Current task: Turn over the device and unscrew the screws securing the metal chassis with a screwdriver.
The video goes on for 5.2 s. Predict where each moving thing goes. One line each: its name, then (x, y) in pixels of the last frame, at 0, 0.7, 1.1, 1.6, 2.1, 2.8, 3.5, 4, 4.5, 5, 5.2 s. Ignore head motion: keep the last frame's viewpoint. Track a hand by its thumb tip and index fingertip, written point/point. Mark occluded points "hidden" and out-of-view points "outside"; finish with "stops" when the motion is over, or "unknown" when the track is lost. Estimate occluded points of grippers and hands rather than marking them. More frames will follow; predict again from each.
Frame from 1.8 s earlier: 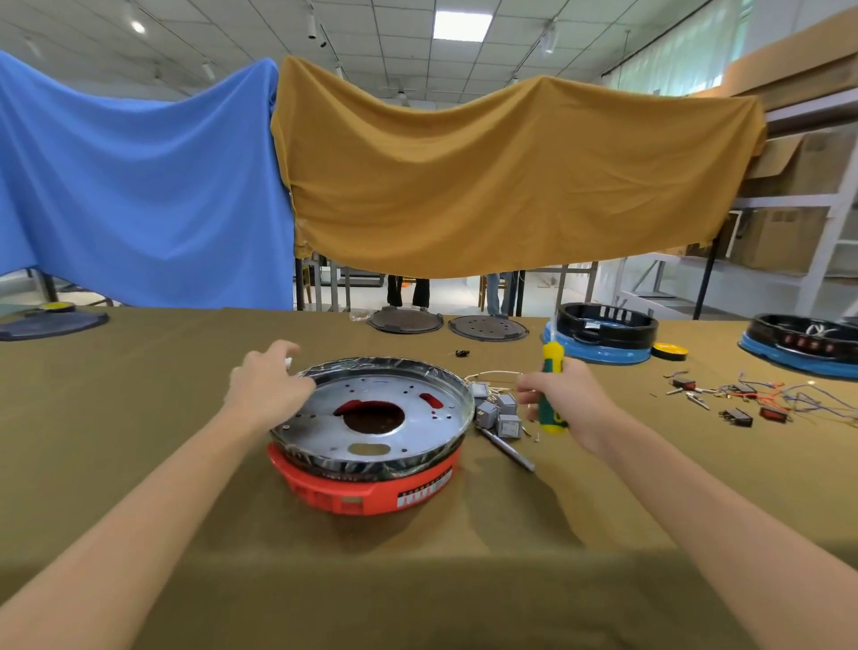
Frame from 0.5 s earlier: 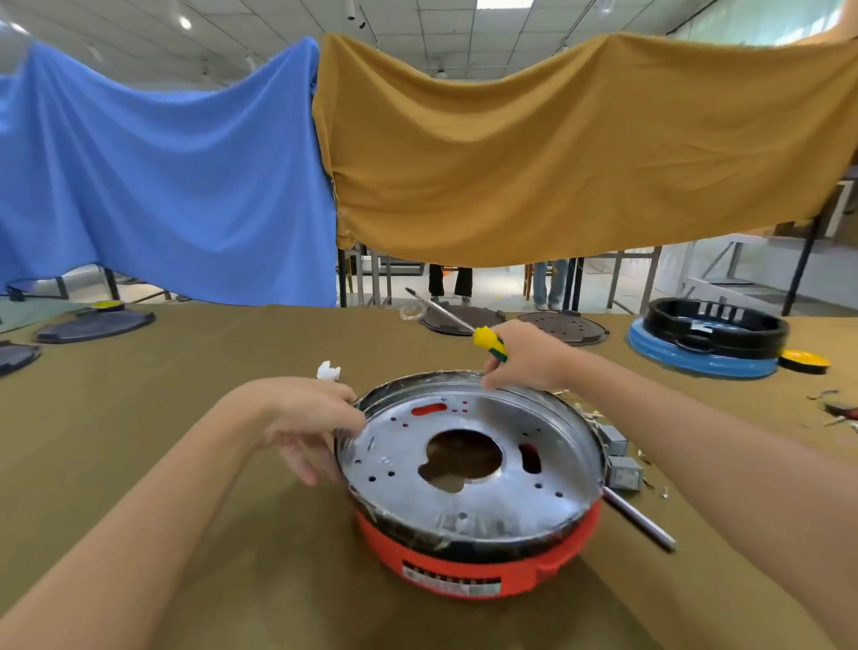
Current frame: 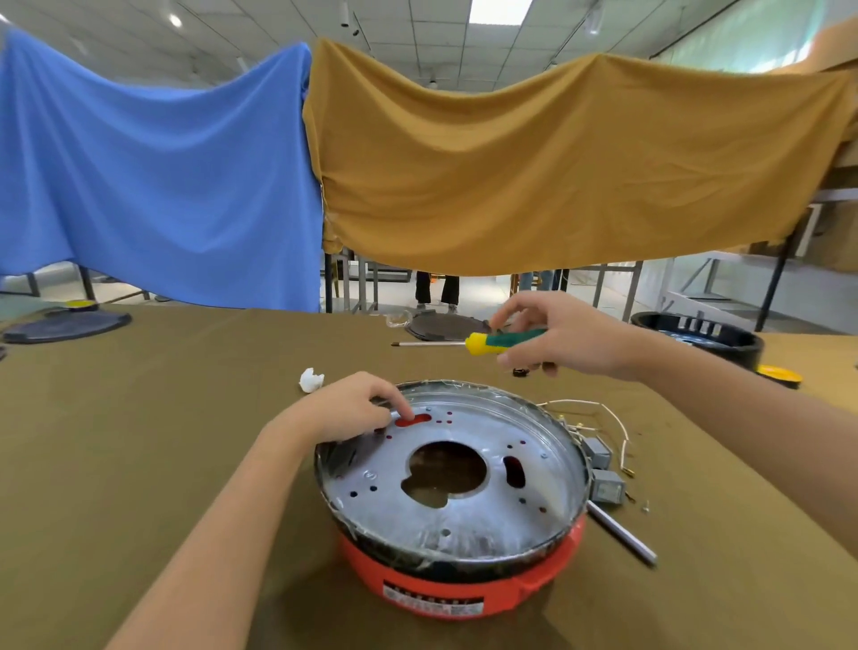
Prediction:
green and yellow screwdriver: (477, 343) (487, 358) (483, 348) (440, 326) (431, 322) (435, 325) (440, 324) (433, 326) (423, 327) (425, 329) (430, 325)
left hand: (380, 413)/(415, 422) (396, 411)/(425, 417) stops
right hand: (496, 358)/(490, 332) (484, 334)/(496, 339) (481, 325)/(497, 330) (421, 305)/(431, 293) (400, 258)/(444, 261) (393, 286)/(437, 279) (404, 278)/(444, 263) (402, 291)/(430, 285) (418, 289)/(406, 280) (427, 289)/(415, 289) (393, 294)/(420, 277)

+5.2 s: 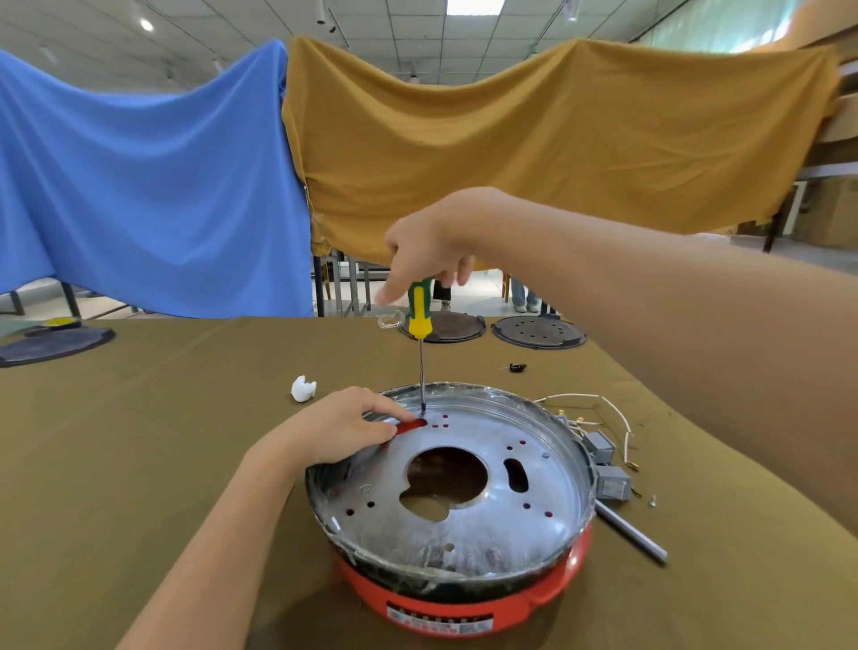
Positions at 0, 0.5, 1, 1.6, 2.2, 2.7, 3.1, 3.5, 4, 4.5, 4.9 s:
right hand: (381, 297)/(408, 277) (420, 289)/(404, 280) (398, 282)/(409, 282) (404, 277)/(421, 280) (419, 285)/(411, 278) (409, 275)/(422, 269) (383, 265)/(435, 260) (382, 288)/(394, 286) (404, 296)/(395, 287) (435, 279)/(402, 282) (430, 280)/(418, 280)

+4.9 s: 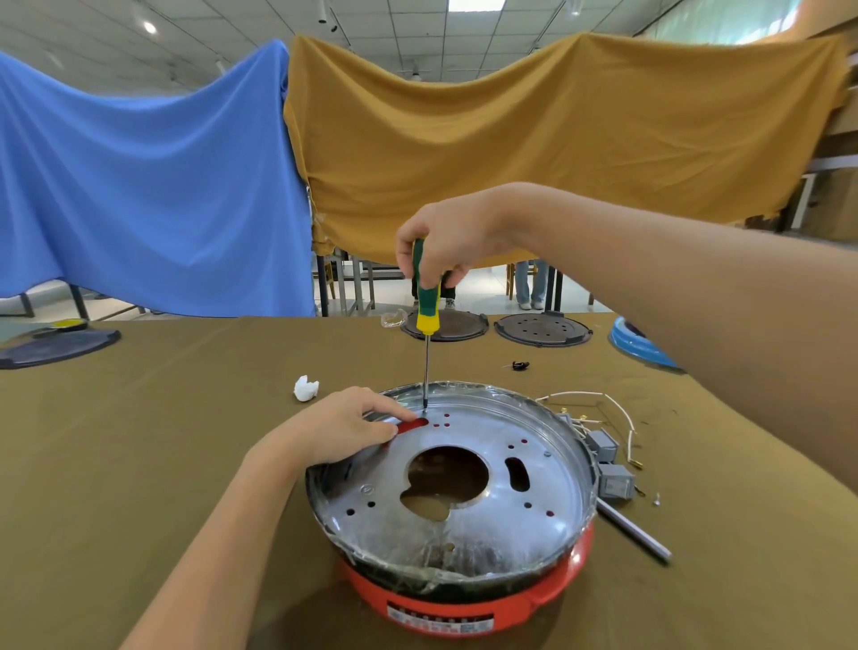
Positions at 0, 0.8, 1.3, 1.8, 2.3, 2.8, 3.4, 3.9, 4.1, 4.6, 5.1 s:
green and yellow screwdriver: (428, 323) (433, 322) (438, 321) (430, 323) (427, 321) (451, 311) (530, 337) (542, 376) (542, 389) (551, 384) (561, 381)
small silver screw: (425, 410) (425, 409) (425, 410) (426, 410) (425, 409) (421, 399) (422, 378) (400, 379) (402, 380) (403, 369) hidden
left hand: (397, 425)/(426, 415) (397, 423)/(425, 414) (397, 421)/(424, 415) (397, 422)/(426, 416) (397, 422)/(424, 414) (399, 423)/(429, 420) (429, 384)/(428, 383) (400, 383)/(403, 391) (400, 382)/(403, 392) (401, 372)/(400, 379) (415, 387)/(408, 379)
right hand: (429, 278)/(417, 279) (393, 274)/(434, 274) (396, 266)/(440, 271) (392, 268)/(422, 264) (420, 283)/(409, 269) (447, 268)/(448, 251) (564, 301)/(579, 296) (601, 354)/(615, 345) (602, 377)/(616, 364) (619, 379)/(631, 365) (631, 369)/(635, 367)

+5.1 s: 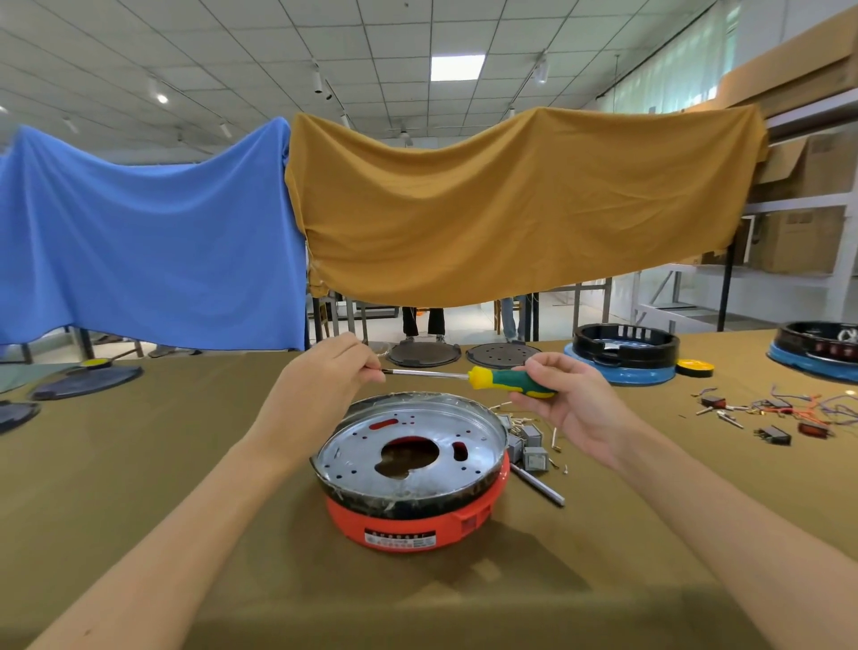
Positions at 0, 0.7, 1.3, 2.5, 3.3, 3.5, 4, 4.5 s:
green and yellow screwdriver: (480, 378) (508, 366) (477, 365) (465, 386) (573, 450) (579, 405) (516, 391) (475, 373)
left hand: (379, 379)/(375, 374) (334, 372)/(339, 382) (400, 390)/(409, 398) (446, 406)/(461, 407) (392, 452)/(397, 451) (355, 429)/(347, 395) (313, 460)/(328, 435) (334, 420)/(323, 439)
right hand: (523, 368)/(526, 366) (550, 372)/(557, 366) (512, 374)/(497, 384) (444, 403)/(453, 411) (573, 479)/(588, 466) (558, 425)/(579, 437) (489, 432)/(506, 418) (466, 415)/(475, 403)

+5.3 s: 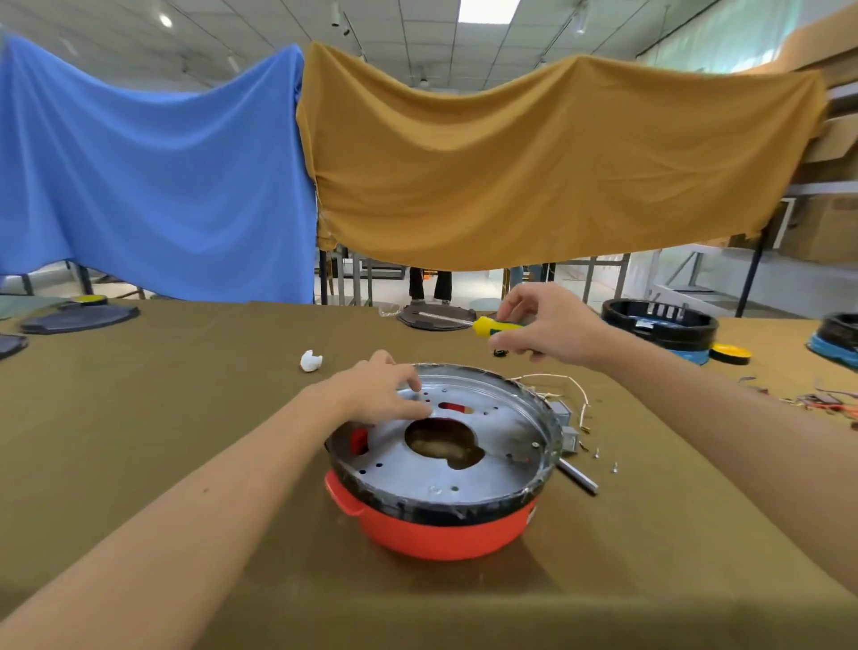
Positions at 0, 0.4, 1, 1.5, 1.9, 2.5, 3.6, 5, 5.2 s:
green and yellow screwdriver: (484, 326) (497, 355) (499, 357) (494, 355) (497, 350) (492, 347) (451, 313) (448, 314) (456, 315)
left hand: (431, 405)/(422, 389) (436, 411)/(421, 399) (433, 411)/(429, 389) (432, 411)/(428, 389) (429, 409)/(428, 388) (432, 409)/(437, 392) stops
right hand: (489, 341)/(498, 321) (496, 344)/(511, 345) (497, 343)/(511, 345) (489, 339)/(503, 341) (490, 334)/(506, 335) (485, 331)/(498, 328) (429, 263)/(460, 264) (449, 277)/(420, 270) (420, 263)/(463, 262)

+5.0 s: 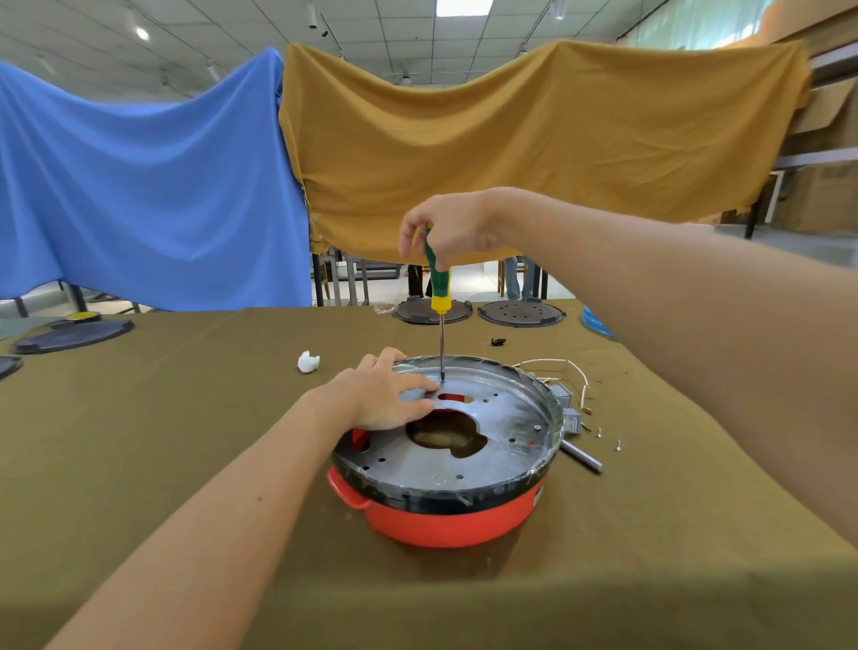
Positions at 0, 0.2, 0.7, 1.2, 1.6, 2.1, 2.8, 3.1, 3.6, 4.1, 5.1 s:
right hand: (439, 266)/(409, 261) (409, 254)/(453, 250) (416, 260)/(455, 248) (386, 262)/(423, 250) (421, 288)/(413, 268) (442, 274)/(420, 263) (411, 269)/(450, 250) (451, 268)/(448, 259) (432, 264)/(436, 258) (417, 259)/(431, 254) (430, 264)/(452, 252)

